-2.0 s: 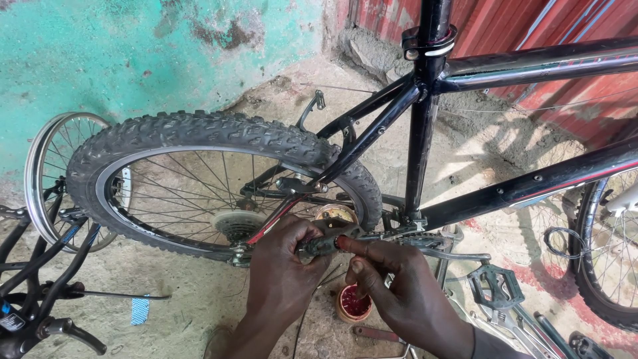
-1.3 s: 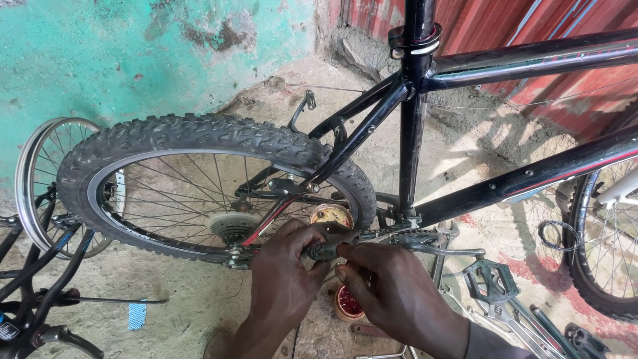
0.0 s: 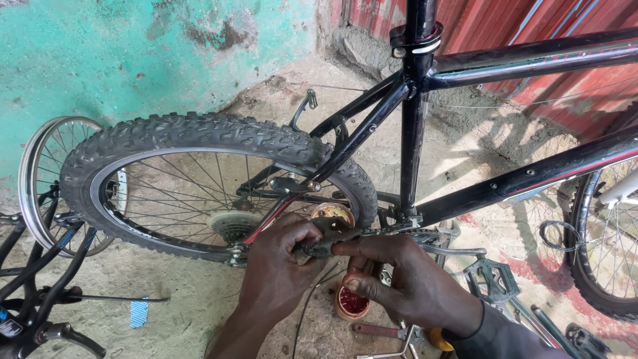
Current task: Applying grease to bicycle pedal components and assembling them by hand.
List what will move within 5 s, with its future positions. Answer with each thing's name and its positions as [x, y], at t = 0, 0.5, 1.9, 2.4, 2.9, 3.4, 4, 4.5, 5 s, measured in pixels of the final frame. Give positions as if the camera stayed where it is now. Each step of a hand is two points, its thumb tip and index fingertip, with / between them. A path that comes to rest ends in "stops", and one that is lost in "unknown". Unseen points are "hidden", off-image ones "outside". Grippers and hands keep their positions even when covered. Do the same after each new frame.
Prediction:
right hand: [348, 285]/[333, 255] [346, 280]/[336, 254] [343, 280]/[341, 256] [342, 281]/[342, 255] [343, 280]/[338, 256] [347, 279]/[341, 247] [336, 292]/[335, 253] [344, 285]/[333, 252] [339, 285]/[333, 245]

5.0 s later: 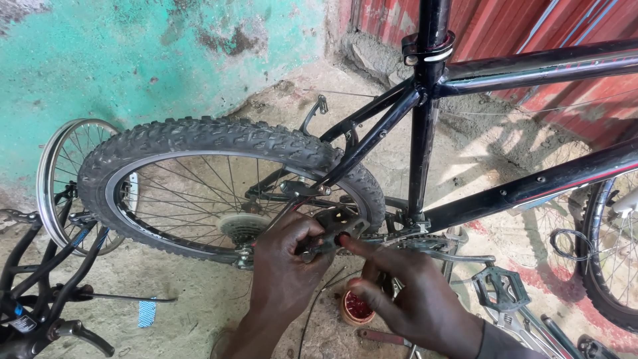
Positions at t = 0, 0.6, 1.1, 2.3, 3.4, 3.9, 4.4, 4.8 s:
black bicycle pedal body: [334, 235] [334, 236] [337, 236] [329, 238] [329, 240] [332, 245] [335, 243] [368, 242]
left hand: [334, 250]/[325, 248] [331, 249]/[324, 239] [328, 258]/[330, 243] [344, 255]/[332, 250] [324, 252]/[325, 241] [320, 264]/[327, 246] [333, 261]/[328, 252] [348, 271]/[360, 260]
right hand: [347, 285]/[342, 246] [346, 291]/[348, 246] [348, 289]/[344, 254] [363, 278]/[354, 222] [355, 272]/[352, 235] [358, 275]/[352, 247] [357, 268]/[376, 224] [351, 283]/[385, 193]

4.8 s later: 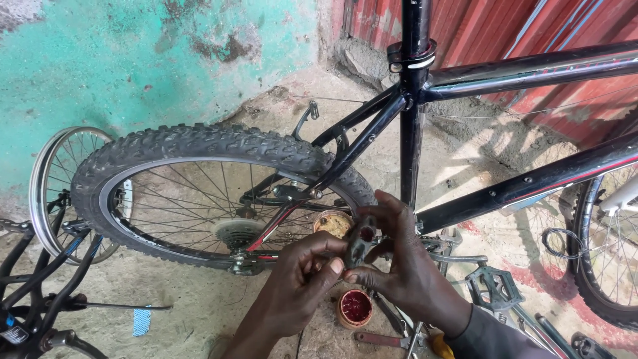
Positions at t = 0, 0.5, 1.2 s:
black bicycle pedal body: [361, 241] [354, 265] [336, 252]
left hand: [342, 270]/[354, 259] [339, 259]/[336, 240] [320, 254]/[331, 220]
right hand: [345, 282]/[377, 193] [359, 302]/[383, 221] [357, 283]/[380, 204]

